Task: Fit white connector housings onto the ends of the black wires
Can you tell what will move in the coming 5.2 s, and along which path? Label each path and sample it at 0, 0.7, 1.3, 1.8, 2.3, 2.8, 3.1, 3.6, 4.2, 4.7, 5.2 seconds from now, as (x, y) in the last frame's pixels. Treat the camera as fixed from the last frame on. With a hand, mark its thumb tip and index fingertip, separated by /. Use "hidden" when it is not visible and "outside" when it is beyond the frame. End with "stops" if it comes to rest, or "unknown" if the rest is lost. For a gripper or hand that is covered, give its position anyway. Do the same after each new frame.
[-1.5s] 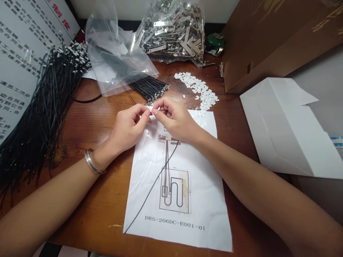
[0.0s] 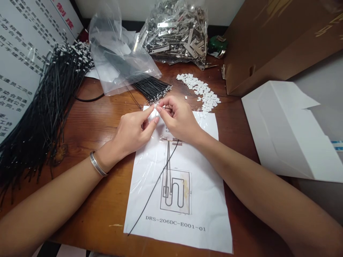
black wire: (161, 173) (161, 173) (162, 173) (184, 174) (205, 172) (206, 170) (207, 167) (190, 176) (185, 172) (161, 172) (133, 156)
white connector housing: (155, 106) (154, 109) (154, 109) hidden hidden hidden hidden (157, 104) (153, 105) (168, 90) (180, 87)
left hand: (157, 120)/(160, 108) (154, 116)/(157, 117) (153, 115)/(158, 117) (154, 118)/(158, 119) (154, 120)/(156, 122) (154, 120)/(156, 122) (154, 119)/(157, 116) (157, 116)/(156, 106) (154, 108)/(151, 105) (154, 105)/(154, 104) (159, 113)/(155, 122)
right hand: (159, 109)/(160, 111) (155, 111)/(157, 113) (156, 111)/(158, 113) (168, 121)/(171, 124) (159, 126)/(176, 124) (173, 121)/(172, 125) (169, 121)/(169, 125) (157, 106)/(160, 112) (155, 110)/(154, 115) (157, 106)/(156, 113) (164, 99)/(163, 107)

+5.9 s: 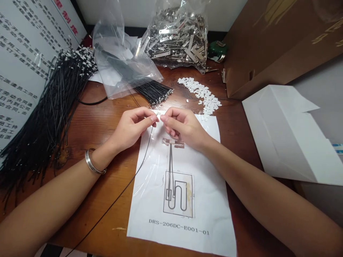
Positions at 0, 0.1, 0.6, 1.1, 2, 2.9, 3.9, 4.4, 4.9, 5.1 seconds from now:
black wire: (133, 178) (133, 179) (122, 182) (109, 184) (104, 186) (100, 188) (132, 186) (132, 188) (104, 188) (104, 188)
white connector housing: (160, 117) (162, 118) (161, 127) (162, 125) (163, 125) (162, 126) (163, 129) (163, 129) (163, 125) (163, 125)
left hand: (160, 118)/(156, 124) (160, 121)/(157, 128) (162, 129)/(158, 136) (160, 125)/(158, 132) (162, 126)/(160, 131) (162, 126)/(160, 134) (161, 132)/(160, 140) (163, 134)/(160, 141) (162, 125)/(161, 134) (162, 127)/(161, 136)
right hand: (157, 118)/(165, 126) (161, 114)/(167, 123) (160, 124)/(164, 134) (163, 124)/(165, 132) (162, 123)/(169, 133) (162, 124)/(167, 133) (162, 126)/(166, 135) (161, 127)/(167, 136) (164, 123)/(168, 131) (163, 124)/(168, 132)

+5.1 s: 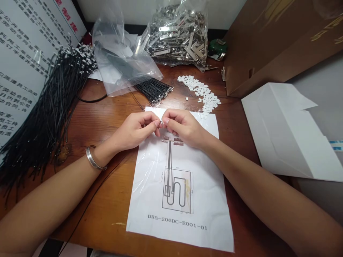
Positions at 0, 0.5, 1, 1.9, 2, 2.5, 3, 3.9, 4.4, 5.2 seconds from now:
black wire: (103, 183) (99, 184) (101, 182) (100, 183) (99, 183) (98, 183) (95, 184) (87, 185) stops
left hand: (161, 124)/(160, 133) (162, 125)/(159, 135) (163, 122)/(160, 130) (165, 118)/(157, 120) (165, 118)/(157, 119) (165, 120)/(159, 124) (164, 123)/(160, 130) (165, 120)/(158, 124) stops
right hand: (162, 121)/(167, 129) (161, 123)/(167, 132) (163, 121)/(167, 127) (159, 120)/(160, 123) (158, 120)/(159, 120) (161, 121)/(164, 129) (161, 122)/(166, 133) (162, 121)/(162, 130) (161, 122)/(165, 132) (160, 120)/(162, 130)

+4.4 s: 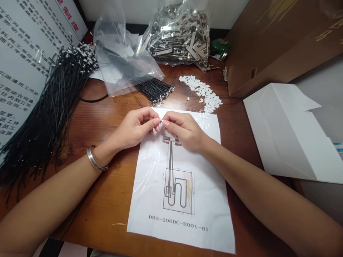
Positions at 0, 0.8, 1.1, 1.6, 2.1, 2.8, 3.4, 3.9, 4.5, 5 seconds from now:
black wire: (87, 186) (88, 186) (96, 185) (136, 182) (135, 181) (141, 184) (140, 182) (136, 180) (134, 172) (129, 114)
white connector housing: (162, 122) (162, 120) (162, 119) (161, 115) (161, 114) (161, 115) (161, 116) (161, 118) (164, 112) hidden
left hand: (166, 121)/(159, 125) (165, 119)/(158, 123) (168, 119)/(159, 123) (170, 123)/(159, 122) (169, 118)/(159, 122) (168, 119)/(159, 124) (167, 119)/(160, 123) (163, 120)/(159, 125) (166, 126)/(160, 123) (151, 98)/(155, 97)
right hand: (162, 122)/(166, 132) (161, 120)/(164, 130) (161, 119)/(166, 125) (161, 117)/(159, 116) (161, 117)/(160, 116) (160, 118)/(161, 117) (161, 119)/(162, 118) (161, 119)/(163, 122) (164, 114)/(166, 117) (187, 91)/(191, 97)

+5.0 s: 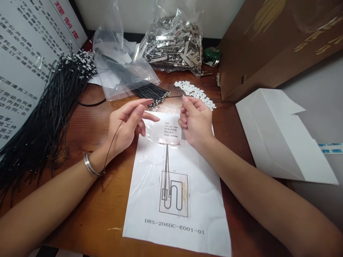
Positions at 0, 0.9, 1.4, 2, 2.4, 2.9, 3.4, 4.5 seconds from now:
black wire: (135, 104) (135, 104) (135, 104) (128, 100) (124, 96) (145, 105) (143, 108) (184, 144)
left hand: (145, 103)/(150, 102) (100, 82)/(106, 90) (131, 114)/(139, 108) (133, 107)/(132, 108) (128, 102)/(126, 103) (168, 142)/(161, 144) (160, 143)/(165, 146) (82, 108)/(80, 108)
right hand: (181, 97)/(185, 102) (177, 97)/(181, 101) (173, 103)/(177, 103) (170, 105)/(174, 104) (167, 107)/(170, 109) (161, 115)/(155, 109) (154, 126)/(149, 124) (181, 95)/(179, 97)

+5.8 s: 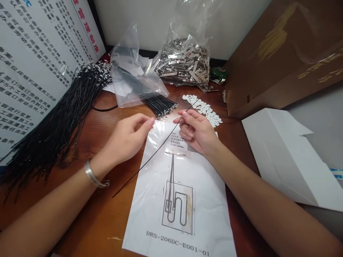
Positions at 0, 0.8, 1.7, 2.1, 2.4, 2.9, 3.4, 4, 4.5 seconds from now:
black wire: (159, 148) (161, 167) (158, 182) (157, 184) (155, 185) (146, 180) (159, 181) (151, 181) (145, 178)
left hand: (154, 120)/(151, 128) (170, 139)/(168, 144) (168, 139)/(167, 145) (168, 140)/(166, 146) (171, 139)/(170, 144) (172, 140)/(168, 144) (175, 151)/(162, 145) (172, 139)/(168, 142) (170, 131)/(169, 140)
right hand: (181, 112)/(180, 115) (170, 125)/(168, 125) (169, 125)/(165, 125) (174, 121)/(169, 121) (180, 116)/(174, 119) (177, 117)/(172, 119) (183, 110)/(180, 111) (172, 122)/(168, 123) (167, 127)/(160, 125)

